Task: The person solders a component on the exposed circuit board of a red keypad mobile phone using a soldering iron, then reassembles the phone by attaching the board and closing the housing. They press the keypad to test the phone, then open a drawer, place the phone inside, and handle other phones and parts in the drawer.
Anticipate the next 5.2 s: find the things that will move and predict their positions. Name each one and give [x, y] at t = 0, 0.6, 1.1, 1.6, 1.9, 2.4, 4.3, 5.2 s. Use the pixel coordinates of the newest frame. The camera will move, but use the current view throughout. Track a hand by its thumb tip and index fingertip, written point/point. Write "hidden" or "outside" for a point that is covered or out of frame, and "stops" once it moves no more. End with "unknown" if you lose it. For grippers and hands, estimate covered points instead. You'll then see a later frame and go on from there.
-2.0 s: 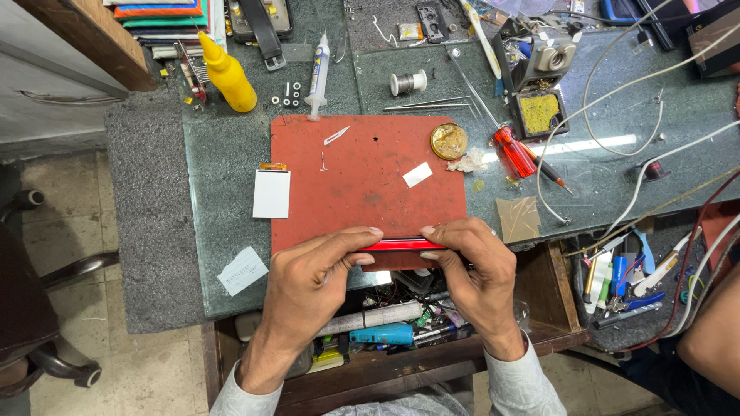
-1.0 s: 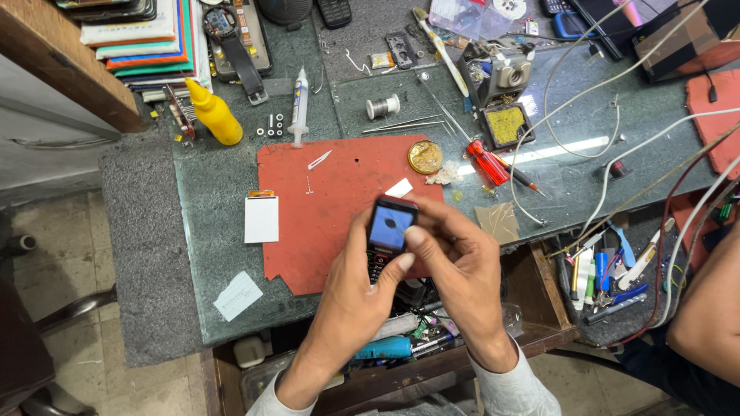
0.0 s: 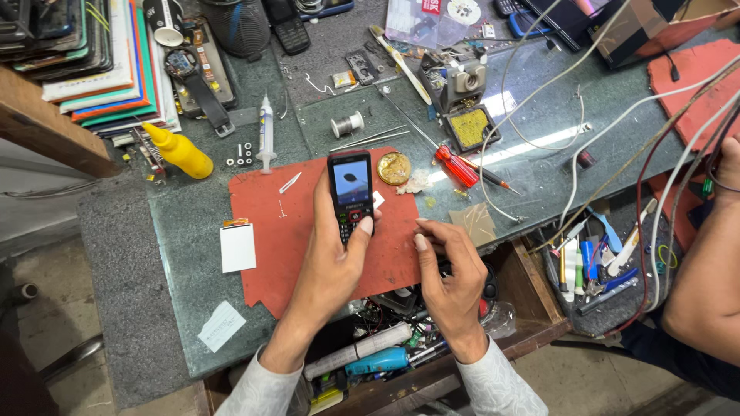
red keypad mobile phone: [353, 199] [373, 88] outside outside stops
left hand: [368, 220]/[338, 164] [382, 93]/[370, 78] outside outside outside [251, 248]/[203, 209] unknown
right hand: [421, 239]/[423, 221] [406, 266]/[415, 237] [394, 268]/[406, 235] [397, 263]/[405, 235] [405, 248]/[408, 226] [407, 240]/[406, 224] [403, 256]/[401, 241] [508, 268]/[522, 252]

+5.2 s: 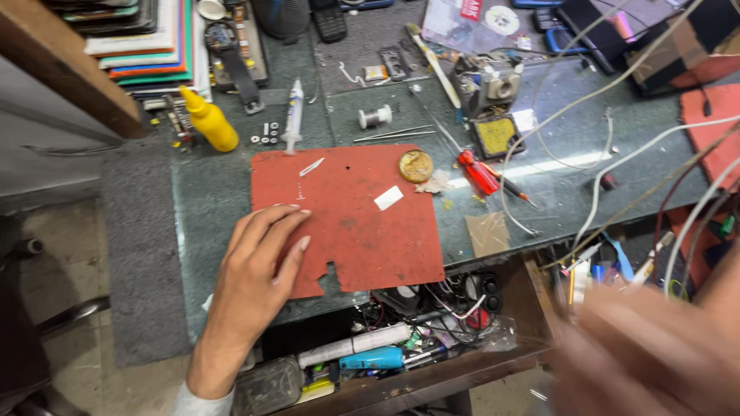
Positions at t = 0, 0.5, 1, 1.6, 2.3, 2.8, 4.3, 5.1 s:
left hand: [304, 244]/[303, 214] [306, 246]/[306, 223] [297, 218]/[293, 195] [285, 218]/[285, 214] [345, 33]/[345, 31] [332, 33]/[340, 32] [349, 143]/[348, 133] [354, 188]/[368, 159]

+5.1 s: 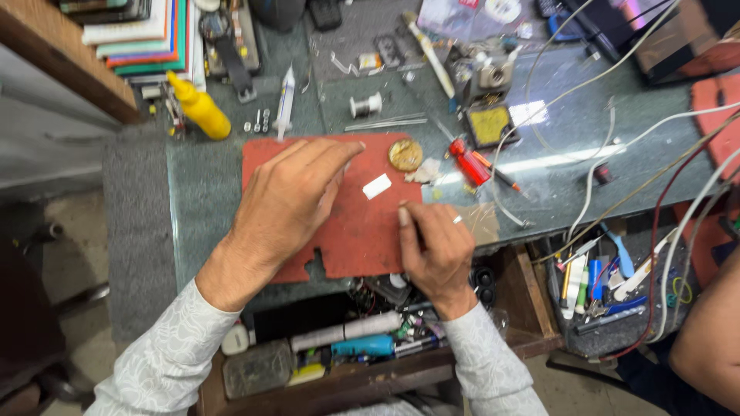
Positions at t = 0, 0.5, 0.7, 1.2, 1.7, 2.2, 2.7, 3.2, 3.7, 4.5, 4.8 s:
grey phone back panel: hidden [301, 320] [301, 320] [304, 373] [264, 378] [297, 315] [297, 315] [292, 323] [288, 338] [293, 346] [292, 348]
white paper roll: [346, 332] [346, 332] [346, 332] [344, 332] [353, 351] [345, 349] [353, 338] stops
left hand: [341, 173]/[354, 145] [298, 377]/[304, 346] [278, 354]/[283, 312] [281, 367]/[295, 357] [219, 390]/[251, 343] [254, 336]/[257, 327] [272, 290]/[265, 274] [284, 288]/[269, 279] [289, 287]/[282, 285] [285, 285]/[280, 282] [311, 273]/[318, 252]
right hand: [407, 210]/[408, 204] [439, 242]/[430, 248] [405, 317]/[397, 303] [388, 350]/[375, 316] [392, 345]/[376, 330] [371, 338]/[372, 316] [402, 311]/[406, 259] [426, 345]/[427, 310] [401, 251]/[408, 240] [371, 289]/[361, 262] [371, 310]/[337, 272]

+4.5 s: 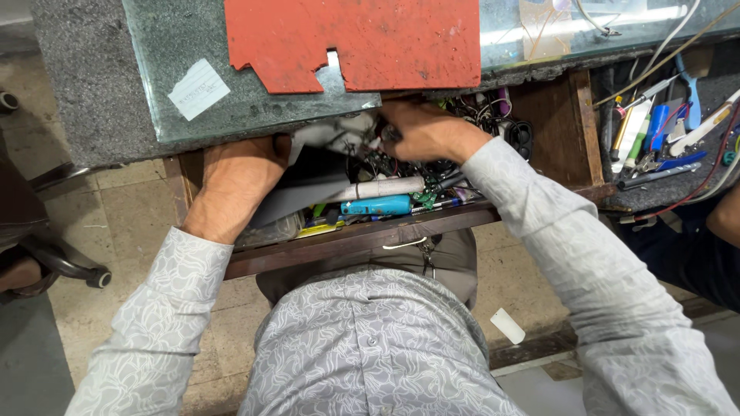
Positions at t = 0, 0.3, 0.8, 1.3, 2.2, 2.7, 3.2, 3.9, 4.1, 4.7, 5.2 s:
wooden drawer: [391, 187] [391, 187] [391, 187] [391, 187] [391, 187] [394, 194] [381, 168] [403, 229] stops
red stitched notebook: hidden hidden hidden hidden hidden hidden hidden [371, 142] [371, 142] [371, 137] [427, 177]
grey phone back panel: [298, 192] [304, 235] [314, 308] stops
clear bottle with white cap: [393, 136] [399, 136] [412, 137] [412, 137] [412, 137] [412, 137] [412, 137] [412, 137] [412, 137] [412, 137] hidden
left hand: [283, 136]/[277, 135] [314, 123]/[322, 97] [321, 87]/[334, 57] [311, 104]/[331, 72] [308, 211]/[323, 158] [240, 242]/[246, 252] [308, 247]/[279, 239] [341, 392]/[325, 372] [353, 358]/[323, 336] [296, 197]/[278, 156] [267, 179]/[254, 142]
right hand: [383, 147]/[371, 118] [384, 168]/[346, 121] [418, 49]/[426, 5] [402, 62]/[402, 13] [434, 155]/[445, 129] [466, 187]/[481, 200] [439, 221]/[461, 202] [481, 353]/[484, 325] [468, 311]/[474, 272] [416, 132]/[430, 127] [509, 151]/[495, 142]

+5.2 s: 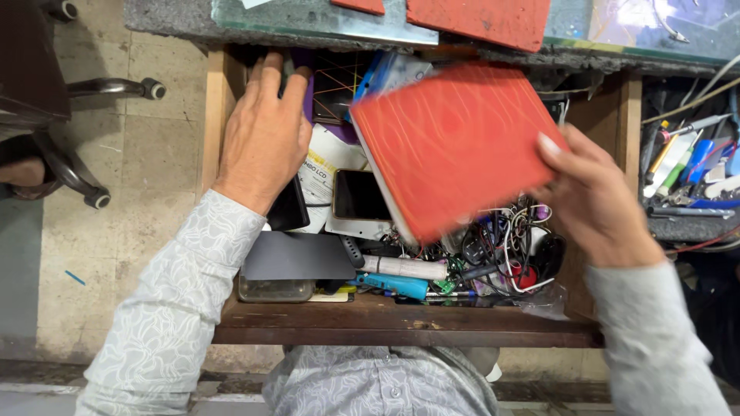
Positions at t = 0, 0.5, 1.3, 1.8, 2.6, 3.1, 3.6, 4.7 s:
red stitched notebook: [460, 148] [475, 221] [465, 218] [487, 228] stops
blue and white accessory packet: [387, 76] [391, 100] [420, 150] [413, 172] [455, 158] stops
white Combo LCD package: hidden [448, 89] [448, 89] [446, 91] [459, 89] [464, 85] stops
glossy black smartphone: hidden hidden [393, 84] [398, 102] [359, 89] [359, 97] [366, 107] [387, 133]
light blue smartphone with pink rubber band: hidden hidden hidden hidden [401, 99] [391, 94] [409, 109] [414, 130]
left hand: [300, 116]/[300, 73] [348, 124]/[344, 77] [396, 151]/[390, 129] [395, 141]/[393, 76] [344, 113]/[334, 75] [345, 123]/[334, 116] [359, 139]/[350, 126] [391, 152]/[398, 142]
right hand: [549, 142]/[535, 133] [555, 180]/[541, 188] [530, 182]/[530, 172] [414, 171]/[433, 145] [436, 138]/[433, 124] [407, 112]/[406, 111] [414, 137]/[422, 125] [426, 131]/[421, 126]

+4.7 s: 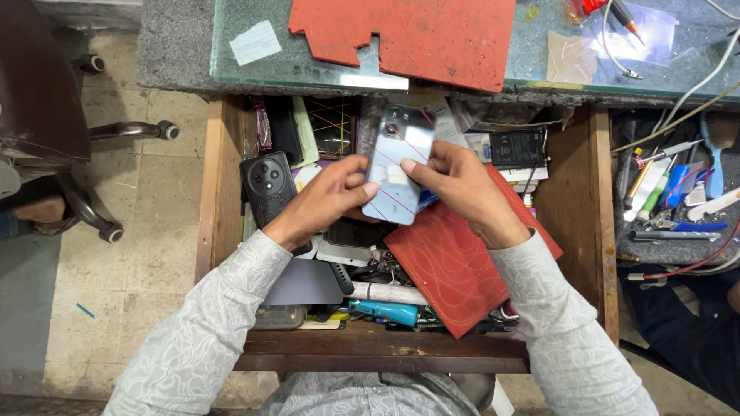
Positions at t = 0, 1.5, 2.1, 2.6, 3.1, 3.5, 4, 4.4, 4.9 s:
glossy black smartphone: [372, 168] [386, 203] [364, 151] [391, 128] [391, 128] [391, 128] [391, 128] [391, 128] hidden
light blue smartphone with pink rubber band: [399, 164] [418, 197] [489, 182] [489, 182] [467, 217] [461, 222] [472, 245] stops
dark smartphone with yellow and orange rubber bands: [330, 127] [330, 127] [330, 127] [330, 127] [354, 127] [344, 130] [346, 127] [337, 149] [398, 170]
left hand: [377, 185]/[385, 175] [362, 163]/[394, 174] [352, 143]/[340, 131] [375, 111]/[368, 114] [343, 166]/[346, 112] [331, 158]/[306, 111] [351, 150]/[323, 103] [320, 159]/[325, 162] [355, 188]/[373, 189]
right hand: [410, 165]/[407, 159] [427, 187]/[412, 167] [482, 153]/[469, 148] [481, 151]/[467, 148] [446, 190]/[442, 181] [438, 197]/[450, 195] [462, 179]/[482, 176] [437, 175]/[447, 164] [397, 184]/[394, 165]

